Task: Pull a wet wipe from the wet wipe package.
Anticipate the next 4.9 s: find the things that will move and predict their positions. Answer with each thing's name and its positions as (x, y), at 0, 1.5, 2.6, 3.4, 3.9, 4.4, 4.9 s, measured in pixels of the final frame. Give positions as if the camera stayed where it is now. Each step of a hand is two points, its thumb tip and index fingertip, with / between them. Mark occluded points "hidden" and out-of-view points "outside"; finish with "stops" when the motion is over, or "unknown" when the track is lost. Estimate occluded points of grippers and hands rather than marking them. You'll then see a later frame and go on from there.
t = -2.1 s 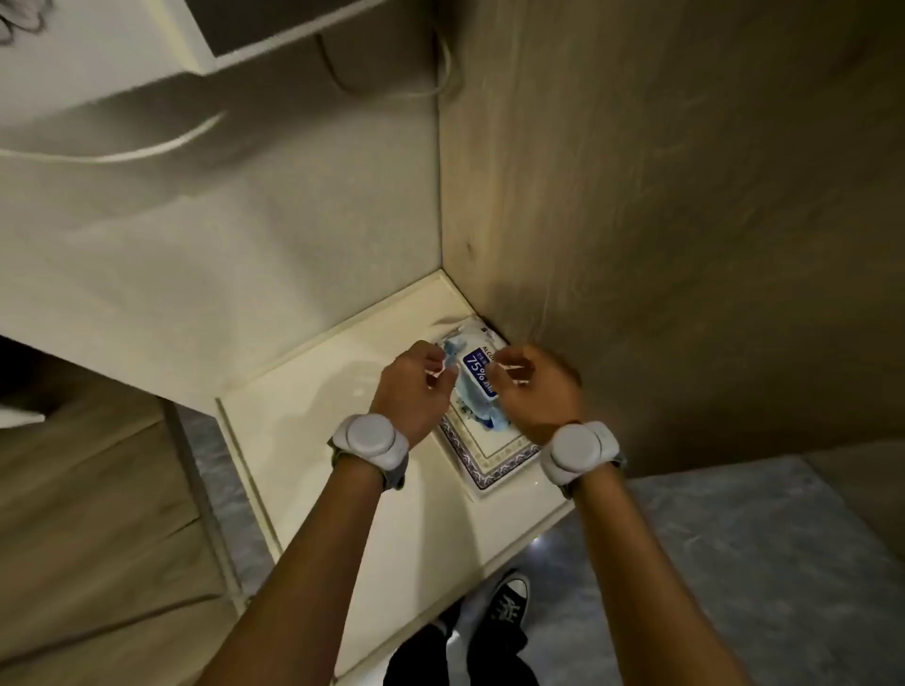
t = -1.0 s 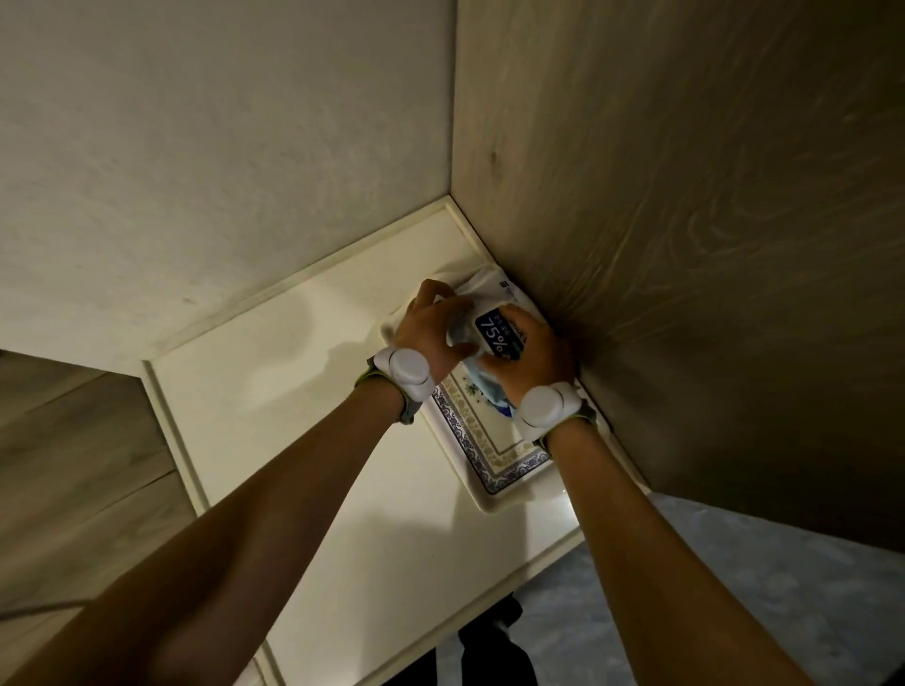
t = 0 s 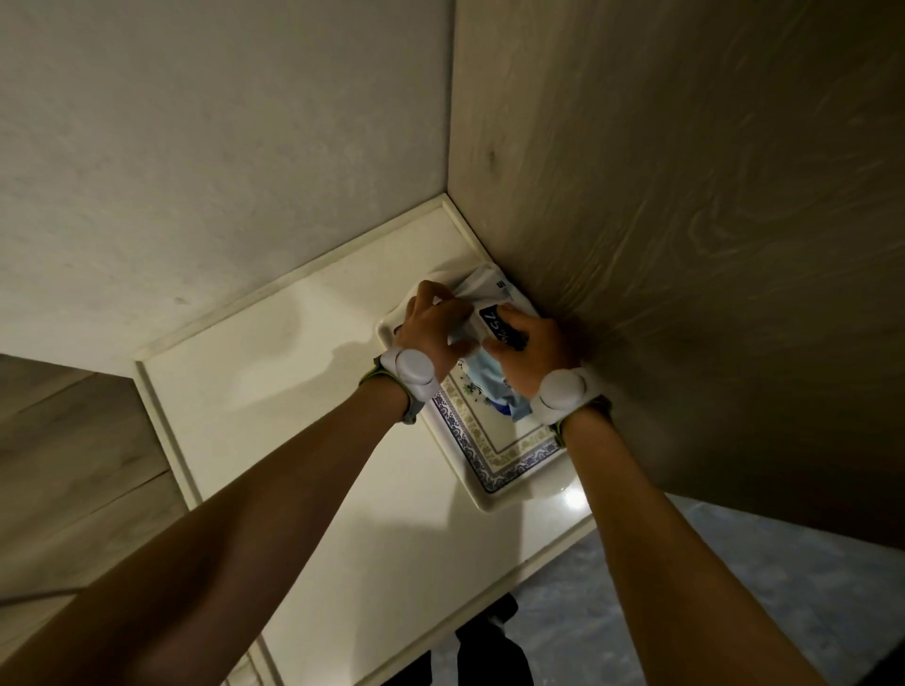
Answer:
blue and white wet wipe package: (491, 338) (498, 339) (495, 345) (494, 342) (493, 344) (478, 319) (478, 319)
white wet wipe: hidden (506, 316) (508, 320) (515, 336) (510, 340) (523, 344) (572, 340)
left hand: (472, 346)/(468, 314) (483, 286)/(521, 271) (470, 284)/(504, 281) (486, 323)/(482, 312) (484, 324)/(480, 311) (491, 324)/(495, 323) (570, 297)/(576, 304)
right hand: (487, 340)/(496, 310) (506, 345)/(512, 323) (530, 327)/(534, 323) (517, 349)/(526, 346) (508, 358)/(520, 349) (512, 357)/(521, 354) (588, 333)/(580, 362)

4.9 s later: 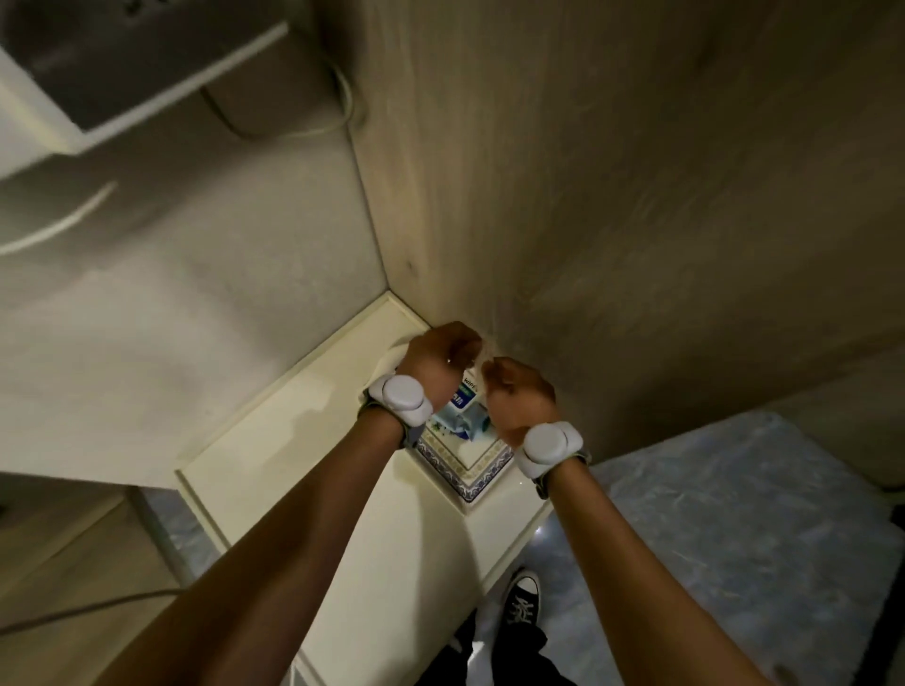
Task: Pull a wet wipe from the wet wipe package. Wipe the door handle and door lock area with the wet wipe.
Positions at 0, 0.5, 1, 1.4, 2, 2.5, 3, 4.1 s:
white wet wipe: (479, 368) (532, 369) (658, 434) outside outside outside outside outside
left hand: (470, 342)/(476, 345) (525, 344)/(519, 347) (611, 403)/(614, 400) outside outside outside outside outside
right hand: (488, 361)/(487, 380) (555, 370)/(542, 401) (719, 435)/(691, 454) outside outside outside outside outside

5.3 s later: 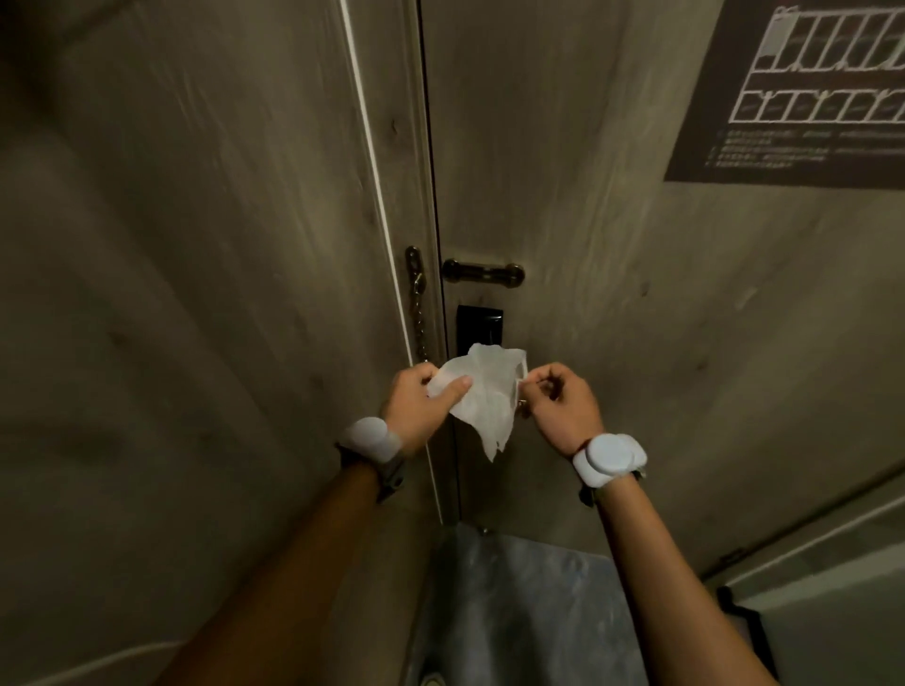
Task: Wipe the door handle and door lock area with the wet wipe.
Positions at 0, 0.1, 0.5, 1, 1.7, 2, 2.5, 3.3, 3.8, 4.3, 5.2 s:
white wet wipe: (484, 392) (477, 394) (460, 403) (469, 402) (472, 394) (473, 399) (493, 413) (531, 407) (509, 398) (484, 394) (487, 399)
left hand: (459, 377)/(447, 389) (424, 369)/(419, 383) (442, 385)/(434, 380) (458, 386)/(452, 385) (467, 375)/(474, 377) (467, 385)/(478, 384) (488, 402)/(486, 410) (523, 406)/(520, 421) (497, 388)/(490, 398) (473, 375)/(472, 373) (483, 389)/(482, 386)
right hand: (527, 387)/(527, 388) (525, 388)/(524, 388) (492, 403)/(499, 410) (472, 409)/(484, 412) (476, 396)/(490, 403) (483, 405)/(498, 406) (513, 409)/(525, 414) (552, 408)/(552, 408) (528, 383)/(525, 381) (487, 375)/(489, 372) (493, 388)/(497, 387)

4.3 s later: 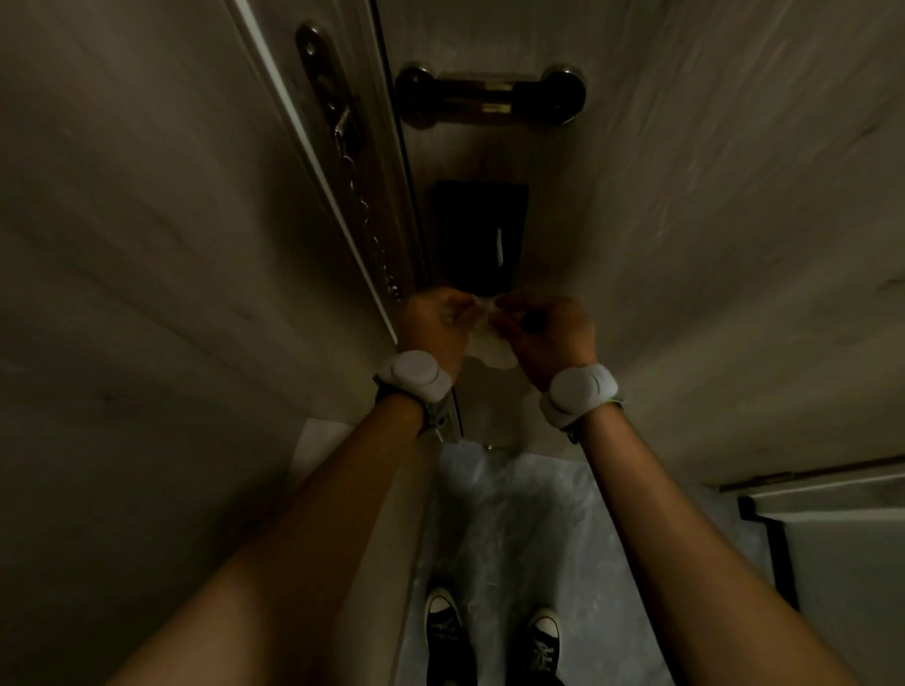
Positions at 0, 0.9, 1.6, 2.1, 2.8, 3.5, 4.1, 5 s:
white wet wipe: (491, 337) (495, 344) (552, 348) (518, 324) (484, 331) (501, 366) (545, 369) (495, 380)
left hand: (470, 306)/(470, 302) (489, 329)/(486, 325) (551, 332)/(542, 331) (504, 321)/(503, 301) (477, 311)/(486, 304) (496, 340)/(498, 329) (539, 343)/(538, 341) (489, 360)/(489, 354)
right hand: (495, 308)/(498, 300) (505, 326)/(510, 322) (562, 334)/(560, 330) (535, 308)/(535, 309) (486, 313)/(501, 311) (515, 329)/(514, 325) (562, 339)/(553, 324) (513, 364)/(510, 361)

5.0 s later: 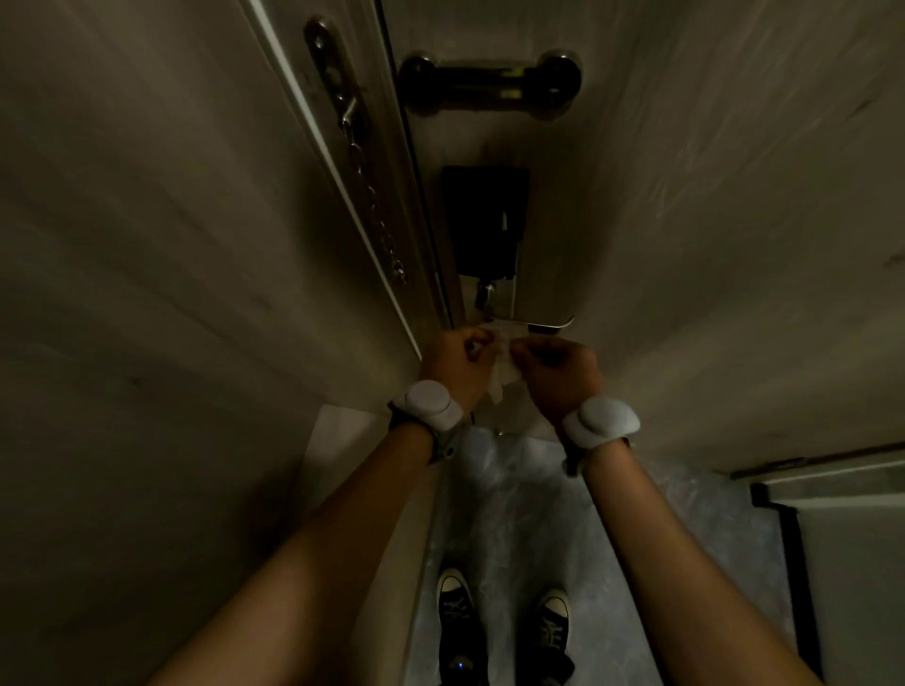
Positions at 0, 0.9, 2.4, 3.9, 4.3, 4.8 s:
white wet wipe: (501, 361) (483, 307) (573, 331) (452, 185) (449, 226) (460, 265)
left hand: (495, 341)/(495, 336) (476, 308)/(484, 307) (571, 351)/(572, 350) (447, 183)/(444, 178) (438, 235)/(447, 243) (446, 264)/(456, 269)
right hand: (518, 345)/(515, 342) (484, 335)/(492, 321) (574, 349)/(582, 325) (469, 173)/(481, 181) (458, 223)/(465, 225) (470, 256)/(476, 264)

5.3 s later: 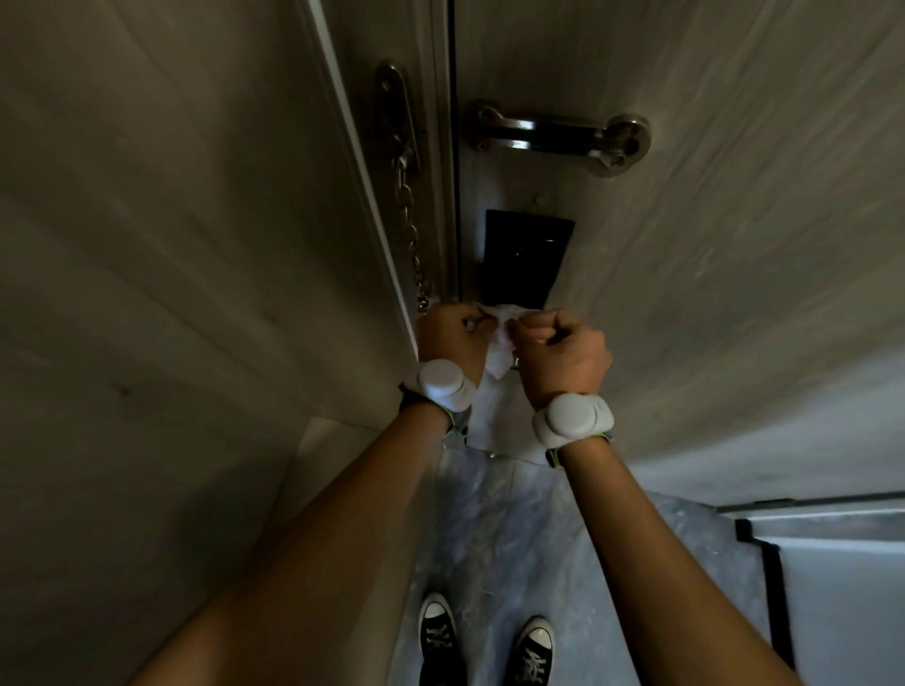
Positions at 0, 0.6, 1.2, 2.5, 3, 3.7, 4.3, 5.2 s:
white wet wipe: (501, 332) (530, 303) (540, 231) (503, 321) (522, 328) (470, 349) (482, 338) (513, 339)
left hand: (491, 317)/(495, 327) (519, 293)/(520, 307) (534, 236)/(524, 250) (485, 316)/(478, 323) (498, 318)/(492, 331) (466, 341)/(455, 346) (467, 336)/(468, 331) (492, 342)/(494, 346)
right hand: (522, 319)/(522, 325) (544, 292)/(557, 292) (568, 218)/(570, 217) (542, 331)/(543, 324) (547, 335)/(553, 336) (488, 352)/(488, 354) (494, 352)/(495, 370) (535, 359)/(530, 357)

